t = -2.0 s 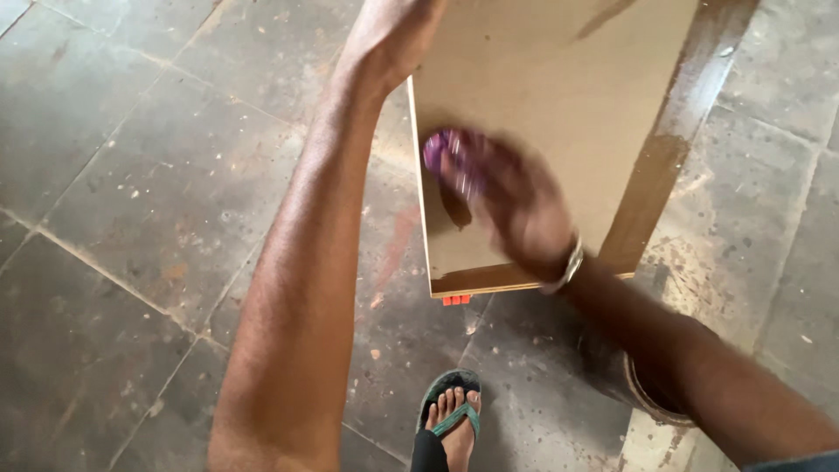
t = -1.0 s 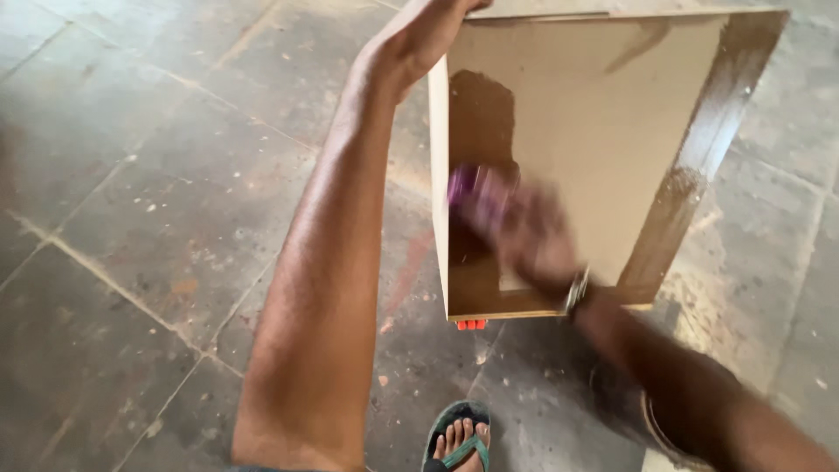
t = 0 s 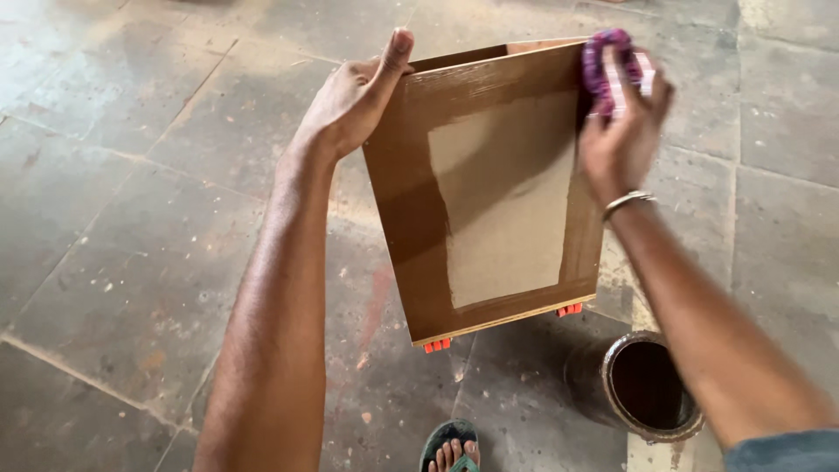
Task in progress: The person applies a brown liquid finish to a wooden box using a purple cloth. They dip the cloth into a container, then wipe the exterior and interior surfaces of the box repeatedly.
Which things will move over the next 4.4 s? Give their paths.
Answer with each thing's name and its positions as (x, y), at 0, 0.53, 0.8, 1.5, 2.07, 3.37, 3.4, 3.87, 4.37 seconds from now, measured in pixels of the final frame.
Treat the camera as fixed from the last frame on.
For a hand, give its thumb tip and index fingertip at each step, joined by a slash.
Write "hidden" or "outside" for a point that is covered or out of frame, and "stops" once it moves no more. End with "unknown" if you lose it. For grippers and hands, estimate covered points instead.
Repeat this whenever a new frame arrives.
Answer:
purple cloth: (608, 66) (575, 74) (553, 296) (522, 298) (472, 202) (375, 152) (377, 184) (554, 294) (581, 84)
left hand: (394, 48)/(399, 73) (407, 51)/(371, 103) (405, 48)/(368, 102) (393, 51)/(361, 98) (385, 43)/(354, 82) unknown
right hand: (600, 106)/(610, 58) (580, 129)/(567, 93) (571, 299)/(540, 285) (528, 305)/(506, 295) (494, 221)/(463, 202) (392, 178)/(356, 157) (394, 210)/(369, 187) (549, 321)/(545, 297) (594, 88)/(582, 79)

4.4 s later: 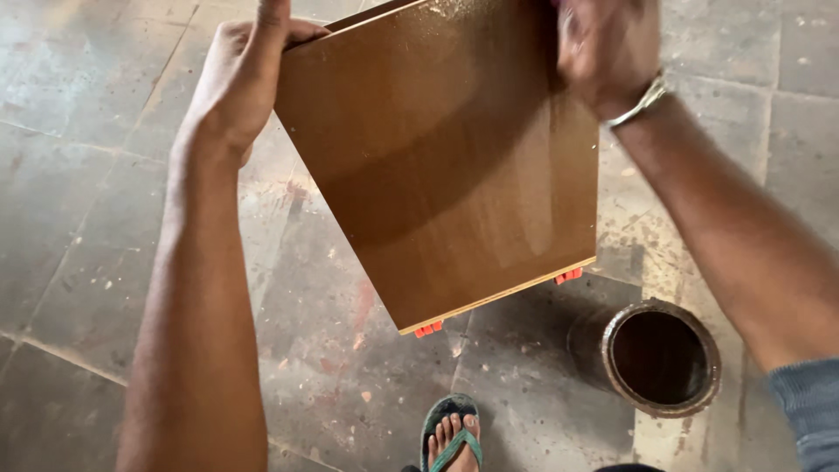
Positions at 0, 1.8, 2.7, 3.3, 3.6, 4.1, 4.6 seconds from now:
wooden box: (452, 151) (472, 161) (427, 165) (423, 159) (422, 164) (387, 209) (330, 181)
purple cloth: (564, 10) (502, 312) (643, 379) (710, 390) (712, 398) (674, 348) (429, 76)
left hand: outside/(327, 37) (349, 39)/(332, 5) (282, 256)/(289, 245) (563, 260)/(521, 156) (519, 263)/(501, 162) (331, 283)/(343, 192) (260, 154)/(233, 150)
right hand: (581, 14)/(565, 4) (524, 342)/(495, 323) (626, 353)/(616, 328) (709, 364)/(713, 367) (723, 383)/(707, 352) (709, 341)/(664, 310) (444, 84)/(440, 58)

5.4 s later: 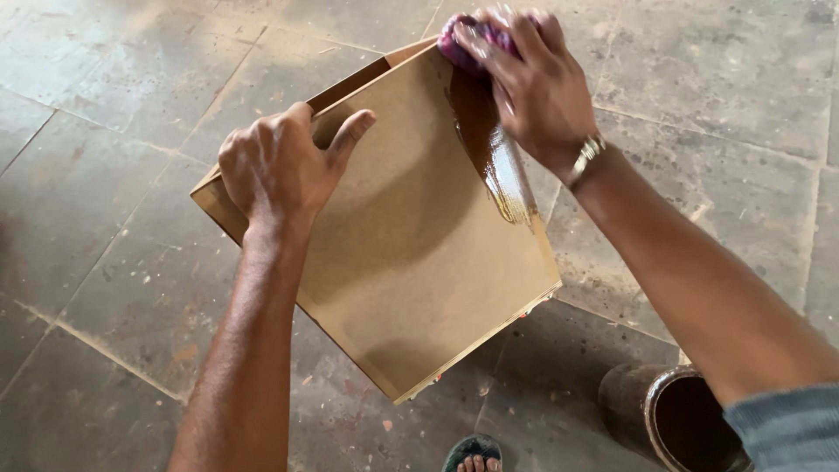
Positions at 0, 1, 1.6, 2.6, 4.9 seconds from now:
purple cloth: (472, 42) (536, 253) (571, 293) (394, 405) (390, 361)
left hand: (378, 118)/(308, 143) (354, 111)/(294, 142) (384, 147)/(321, 120) (365, 123)/(314, 112) unknown
right hand: (507, 86)/(478, 44) (551, 263)/(538, 238) (568, 309)/(571, 279) (408, 430)/(398, 419) (412, 371)/(366, 364)

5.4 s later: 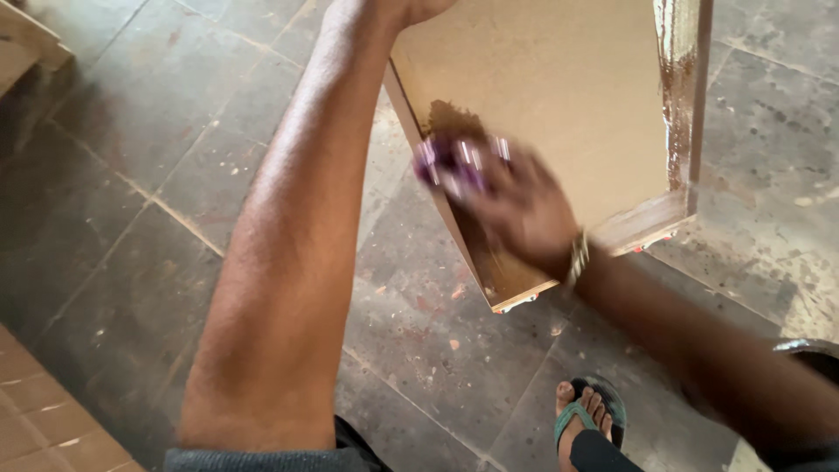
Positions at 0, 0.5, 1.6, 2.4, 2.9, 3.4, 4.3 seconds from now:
wooden box: hidden (555, 116) (570, 98) (557, 103) (551, 108) (540, 110) (534, 104)
purple cloth: (446, 161) (438, 118) (433, 84) outside (670, 198) outside outside
right hand: (483, 203)/(450, 186) (470, 152)/(437, 123) (465, 131)/(439, 84) outside (676, 220)/(666, 190) outside outside

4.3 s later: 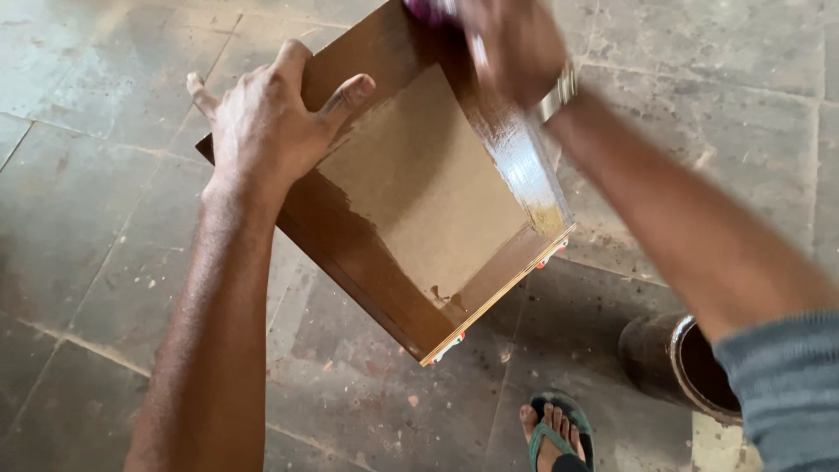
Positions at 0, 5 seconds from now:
wooden box: (393, 177) (409, 170)
purple cloth: (433, 9) (387, 291)
left hand: (373, 85)/(308, 72) (344, 42)/(317, 67)
right hand: (467, 33)/outside (412, 321)/(394, 296)

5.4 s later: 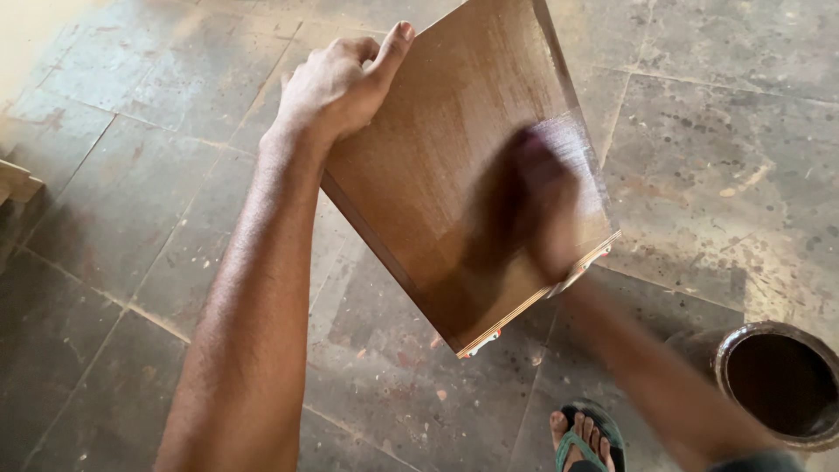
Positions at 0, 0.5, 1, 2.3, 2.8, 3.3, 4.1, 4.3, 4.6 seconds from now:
wooden box: (459, 164) (454, 166) (458, 173) (485, 181) (512, 191) (476, 219) (397, 187) (397, 187) (388, 190)
purple cloth: (535, 155) (573, 87) (543, 53) (714, 342) (736, 376) (756, 409) outside outside outside
left hand: (407, 32)/(384, 65) (403, 16)/(385, 50) (400, 5)/(395, 64) (450, 152)/(443, 127) (535, 306)/(539, 260) (427, 393)/(465, 341) (451, 224)/(450, 231) (440, 173)/(441, 228) (495, 181)/(473, 204)
right hand: (528, 180)/(512, 151) (557, 121)/(548, 79) (550, 80)/(554, 41) (723, 351)/(730, 333) (742, 382)/(744, 385) (743, 383)/(740, 387) (828, 437)/(837, 441) (815, 447)/(824, 446) (803, 463)/(809, 455)

